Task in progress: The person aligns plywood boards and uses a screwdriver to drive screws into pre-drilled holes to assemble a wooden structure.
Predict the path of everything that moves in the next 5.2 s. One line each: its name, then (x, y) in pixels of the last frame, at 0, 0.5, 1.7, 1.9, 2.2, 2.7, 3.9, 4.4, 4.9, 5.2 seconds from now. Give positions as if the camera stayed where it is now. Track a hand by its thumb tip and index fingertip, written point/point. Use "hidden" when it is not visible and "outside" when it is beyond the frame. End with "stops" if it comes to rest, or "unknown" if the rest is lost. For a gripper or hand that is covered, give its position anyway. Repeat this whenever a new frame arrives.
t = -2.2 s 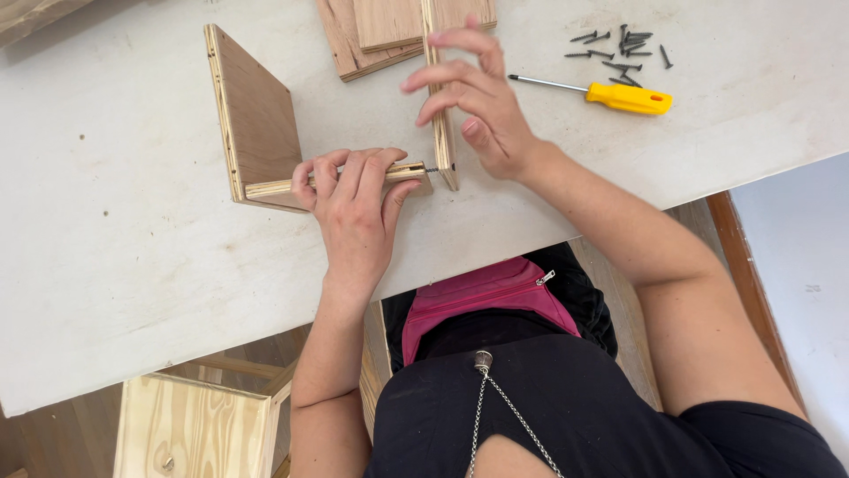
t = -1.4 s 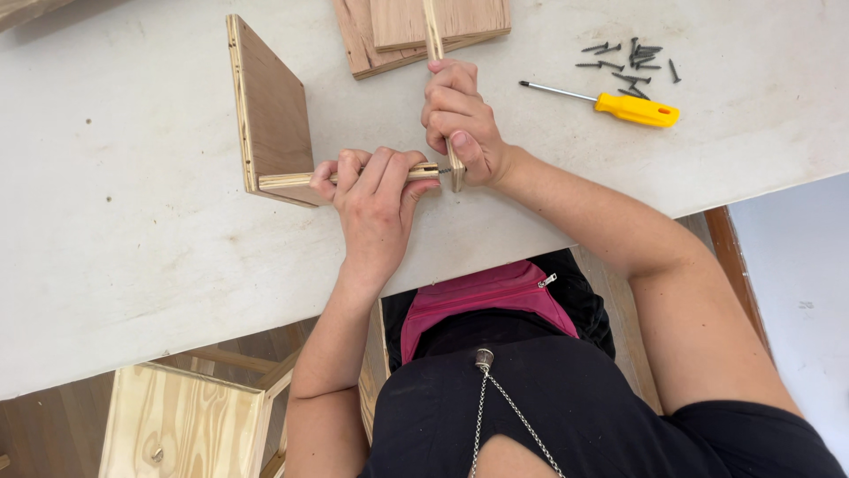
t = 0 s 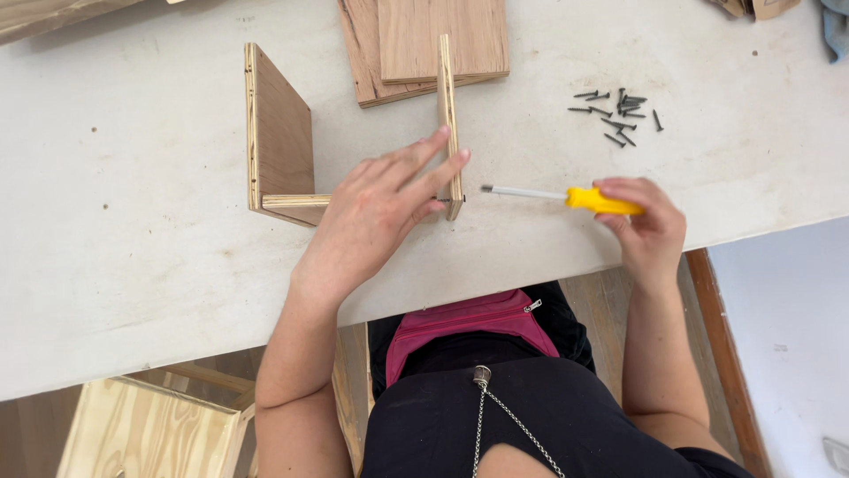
yellow-handled screwdriver: (577, 198) (565, 205) (568, 211) (570, 214) (566, 211) (575, 208) (571, 200) (573, 206) (573, 207) (569, 198)
left hand: (439, 204)/(463, 154) (465, 161)/(455, 172) (467, 167)/(446, 176) (465, 165)/(448, 174) (469, 168)/(451, 175) (468, 167)/(453, 172) (469, 166)/(454, 171) (469, 165)/(453, 169) (468, 164)/(446, 174) (475, 162)/(455, 170)
right hand: (598, 214)/(605, 191) (585, 215)/(589, 197) (598, 212)/(593, 212) (580, 234)/(606, 203) (590, 192)/(587, 213) (599, 215)/(608, 194) (603, 186)/(602, 201) (591, 226)/(598, 195) (579, 226)/(603, 197) (589, 202)/(596, 196)

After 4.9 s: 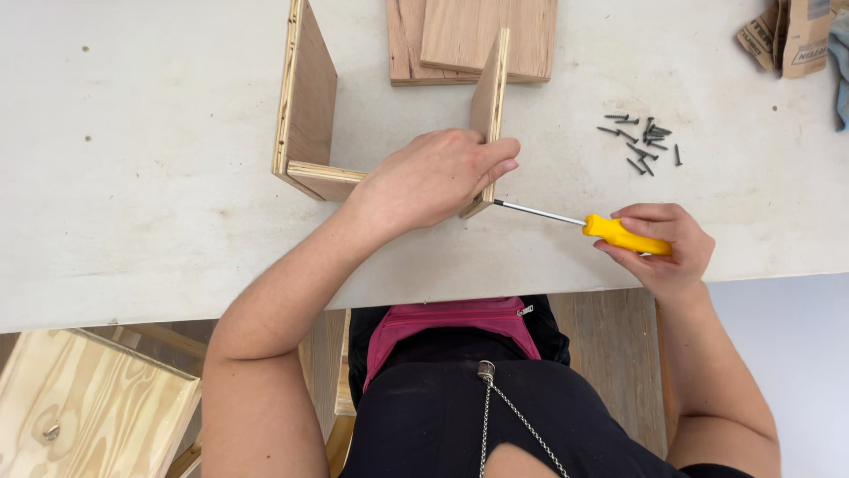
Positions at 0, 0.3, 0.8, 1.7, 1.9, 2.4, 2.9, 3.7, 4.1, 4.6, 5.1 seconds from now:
left hand: (512, 165)/(485, 172) (519, 165)/(494, 169) (454, 216)/(503, 162) (503, 170)/(499, 167) (503, 171)/(493, 171) (503, 166)/(489, 165) (504, 168)/(486, 168) (504, 170)/(484, 167) (507, 177)/(485, 168) stops
right hand: (597, 245)/(630, 221) (612, 224)/(620, 219) (594, 248)/(624, 222) (611, 241)/(632, 210) (620, 234)/(612, 215) (598, 256)/(627, 228) (587, 267)/(627, 216) (588, 267)/(640, 231) (602, 263)/(635, 231) (617, 218)/(614, 200) (593, 249)/(624, 226)

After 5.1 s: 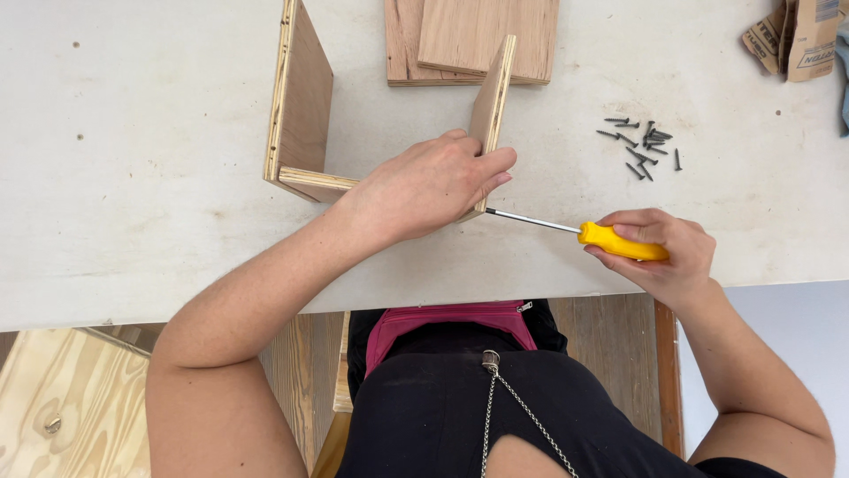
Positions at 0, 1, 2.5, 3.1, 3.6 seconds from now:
yellow-handled screwdriver: (589, 234) (574, 229) (576, 225) (580, 224) (570, 221)
left hand: (506, 182)/(484, 178) (504, 176)/(489, 176) (463, 209)/(419, 198) (447, 207)/(418, 192) (447, 206)/(420, 190)
right hand: (589, 255)/(621, 234) (587, 238)/(586, 227) (596, 230)/(597, 234) (580, 250)/(602, 216) (580, 222)/(590, 231)

